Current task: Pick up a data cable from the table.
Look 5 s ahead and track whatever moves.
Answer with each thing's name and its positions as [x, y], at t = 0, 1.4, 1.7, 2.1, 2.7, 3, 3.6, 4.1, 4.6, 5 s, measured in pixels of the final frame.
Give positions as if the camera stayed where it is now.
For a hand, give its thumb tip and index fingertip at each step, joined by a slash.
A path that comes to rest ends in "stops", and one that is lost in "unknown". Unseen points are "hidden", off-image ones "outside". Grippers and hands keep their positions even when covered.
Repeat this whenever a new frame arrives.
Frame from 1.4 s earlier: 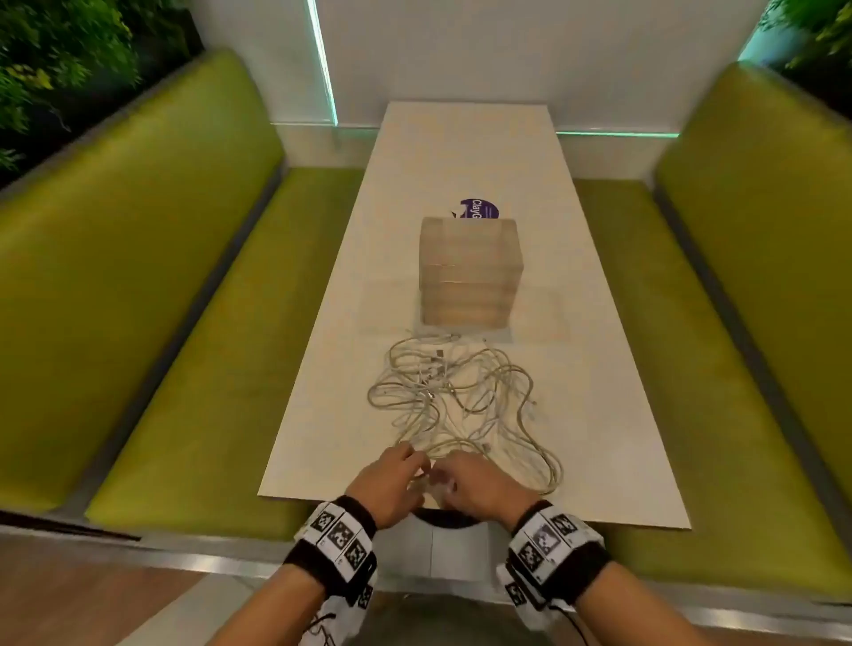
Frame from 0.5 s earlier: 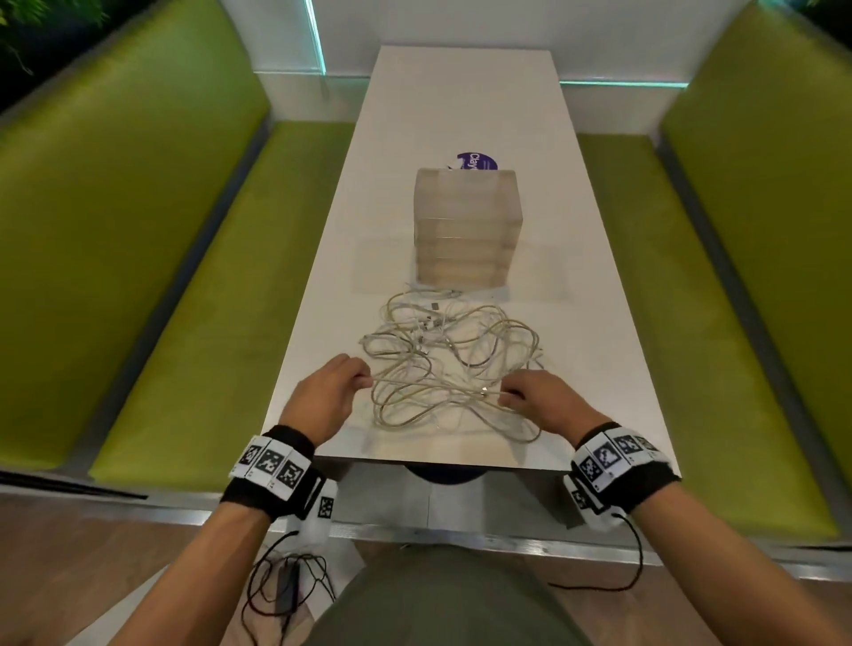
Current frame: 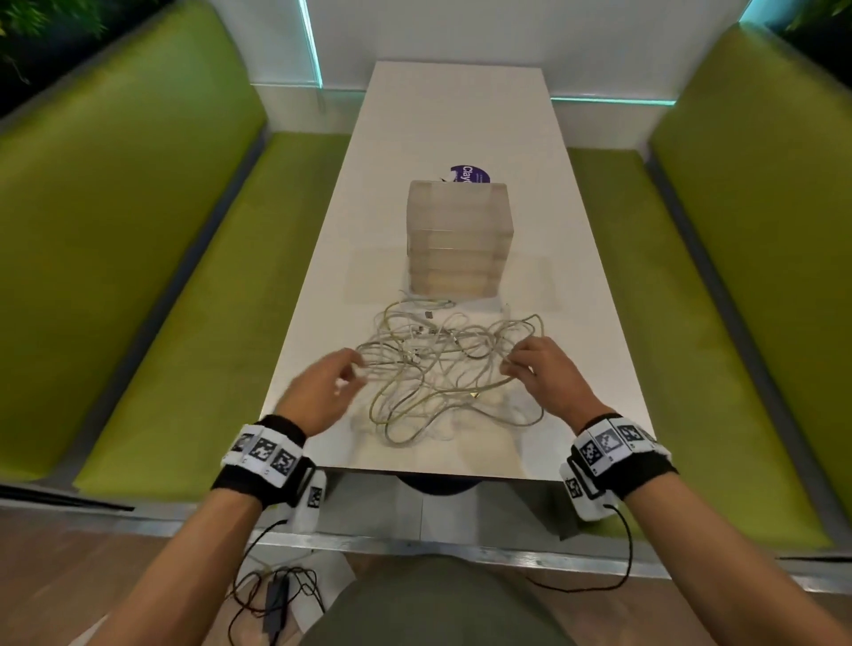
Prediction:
tangled bunch of white data cables: [447, 365] [452, 369] [447, 376] [444, 377] [454, 371] [434, 375] [443, 382] [413, 378] [422, 378] [441, 385]
left hand: [363, 377]/[363, 370] [459, 365]/[469, 364] [400, 292]/[408, 299] [423, 352]/[419, 361] [415, 387]/[414, 389] [353, 393]/[347, 404] [403, 354]/[402, 360] [374, 308]/[382, 307] [367, 370]/[371, 367] [404, 344]/[408, 331]
right hand: [505, 369]/[504, 373] [477, 363]/[485, 370] [512, 362]/[512, 362] [437, 396]/[435, 318] [421, 400]/[421, 389] [495, 311]/[478, 305] [457, 332]/[452, 329] [410, 338]/[404, 330] [421, 278]/[416, 271] [435, 295]/[427, 295]

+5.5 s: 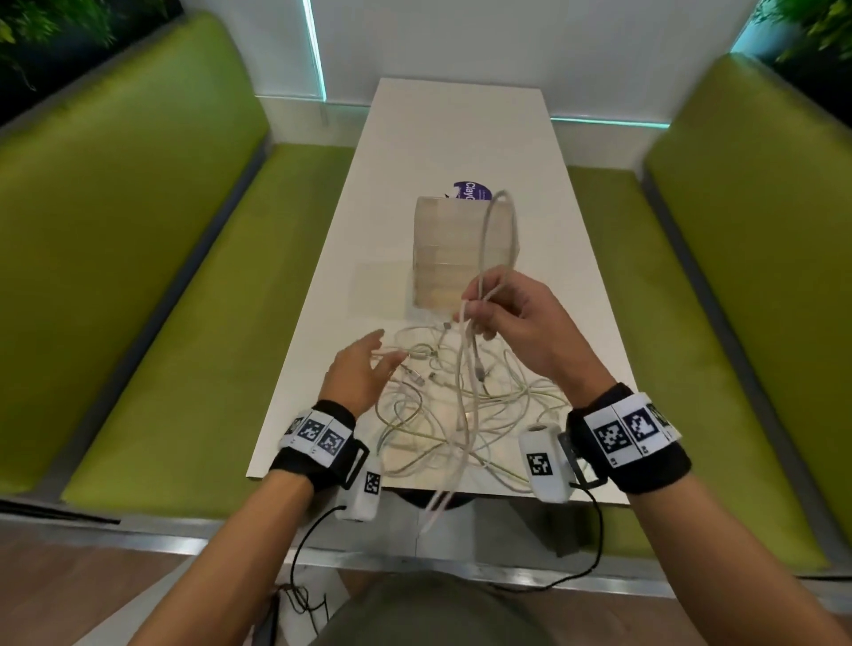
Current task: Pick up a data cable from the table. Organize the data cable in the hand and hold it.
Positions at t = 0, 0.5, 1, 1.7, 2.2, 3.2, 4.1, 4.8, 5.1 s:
tangled bunch of white data cables: [459, 397] [458, 397] [461, 399] [460, 402] [467, 400] [460, 400] [461, 405] [454, 423] [450, 422]
left hand: [401, 351]/[383, 334] [393, 419]/[393, 389] [378, 489]/[379, 439] [394, 471]/[396, 484] [446, 493]/[461, 436] [377, 367]/[401, 392] [390, 366]/[411, 385] [413, 336]/[414, 333] [393, 328]/[396, 326]
right hand: [470, 308]/[469, 304] [416, 485]/[429, 471] [440, 492]/[441, 491] [432, 490]/[418, 457] [432, 482]/[420, 490] [449, 425]/[459, 438] [534, 369]/[556, 380] [424, 353]/[428, 355] [408, 376]/[419, 379]

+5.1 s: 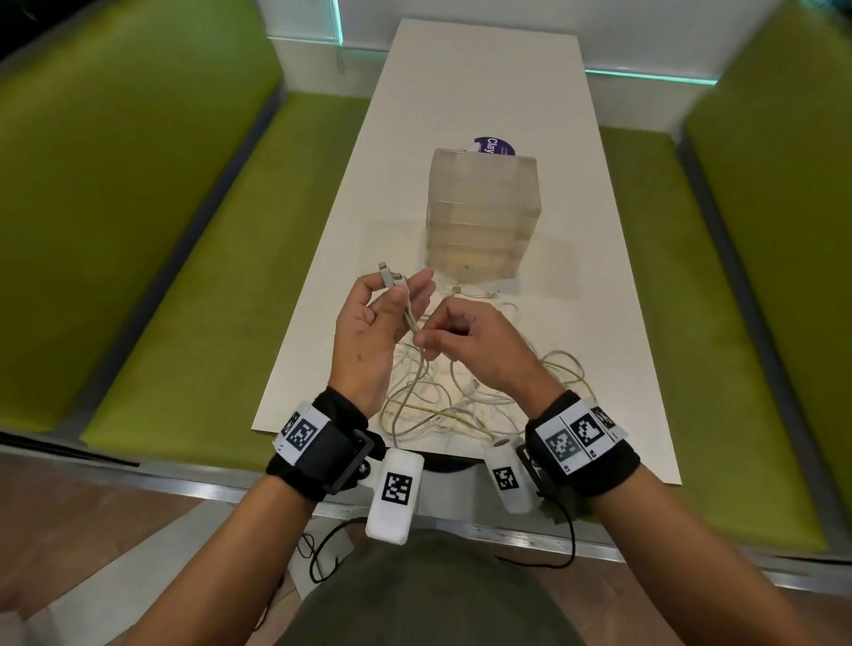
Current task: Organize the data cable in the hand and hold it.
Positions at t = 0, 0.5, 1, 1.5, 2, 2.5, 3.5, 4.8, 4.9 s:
tangled bunch of white data cables: [455, 386] [459, 382] [458, 380] [460, 379] [440, 364] [451, 359] [459, 351] [447, 344] [447, 351]
left hand: [401, 285]/[404, 283] [406, 299]/[426, 284] [392, 297]/[420, 298] [383, 290]/[412, 303] [338, 274]/[351, 284] [422, 250]/[408, 271] [462, 291]/[449, 317] [429, 340]/[425, 358] [437, 349]/[428, 357]
right hand: [414, 337]/[426, 341] [407, 340]/[410, 362] [409, 371]/[415, 380] [410, 393]/[419, 389] [471, 299]/[474, 320] [468, 309]/[477, 317] [448, 279]/[449, 290] [426, 354]/[415, 314] [423, 356]/[421, 336]

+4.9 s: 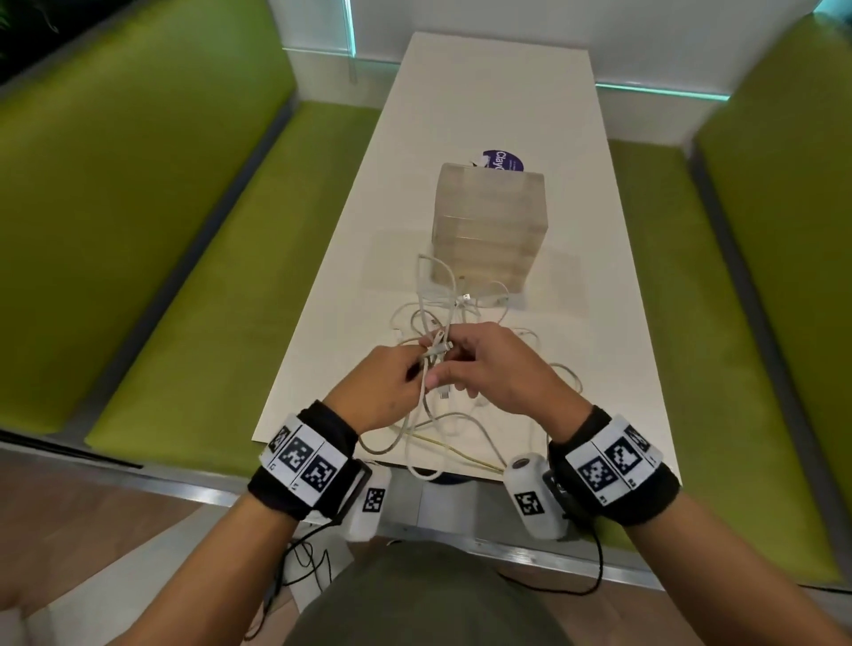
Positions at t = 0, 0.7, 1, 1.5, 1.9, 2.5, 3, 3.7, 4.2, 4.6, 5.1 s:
left hand: [438, 368]/[430, 375] [391, 320]/[394, 329] [380, 317]/[390, 310] [358, 304]/[373, 309] [369, 306]/[384, 313] [376, 309]/[392, 310] [379, 319]/[401, 328] [395, 310]/[407, 314] [419, 310]/[427, 317] [406, 304]/[421, 304] [407, 309]/[418, 305]
right hand: [424, 375]/[422, 355] [452, 388]/[456, 393] [420, 482]/[431, 476] [443, 476]/[425, 469] [418, 465]/[397, 446] [459, 420]/[449, 421] [483, 373]/[486, 379] [491, 249]/[488, 241] [419, 295]/[445, 307] [429, 311]/[434, 317] [420, 312]/[424, 312]

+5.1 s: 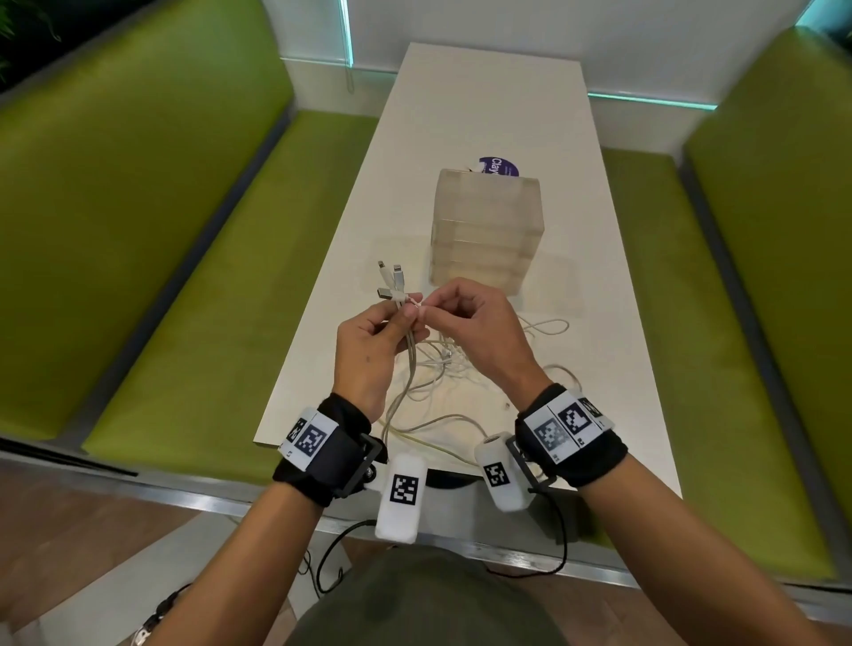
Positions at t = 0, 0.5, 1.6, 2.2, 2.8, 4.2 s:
tangled bunch of white data cables: [442, 373] [442, 374] [445, 372] [451, 367] [441, 380] [460, 378]
left hand: [410, 308]/[421, 304] [401, 307]/[414, 299] [263, 228]/[287, 230] [426, 287]/[427, 296] [365, 259]/[369, 269] [364, 317]/[381, 325]
right hand: [422, 311]/[426, 311] [422, 308]/[427, 306] [462, 307]/[464, 314] [432, 290]/[424, 289] [439, 336]/[432, 338] [467, 415]/[454, 412]

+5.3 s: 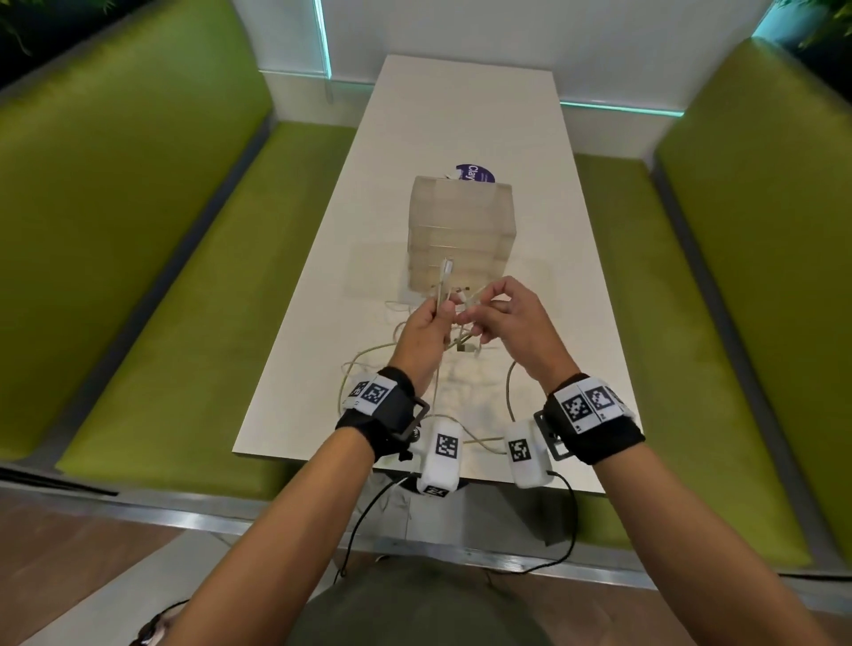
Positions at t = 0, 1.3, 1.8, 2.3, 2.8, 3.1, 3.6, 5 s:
tangled bunch of white data cables: [450, 366] [430, 366] [437, 353] [437, 358] [427, 348] [425, 353] [436, 357] [428, 358]
left hand: [446, 302]/[463, 299] [408, 289]/[422, 291] [371, 252]/[386, 256] [436, 303]/[434, 313] [362, 234]/[366, 243] [369, 273]/[362, 294] [439, 309]/[433, 325] [401, 290]/[393, 302]
right hand: [472, 310]/[482, 301] [440, 343]/[441, 345] [465, 297]/[468, 299] [440, 297]/[424, 294] [461, 298]/[461, 301] [449, 298]/[442, 296] [444, 310]/[430, 284] [436, 306]/[437, 307]

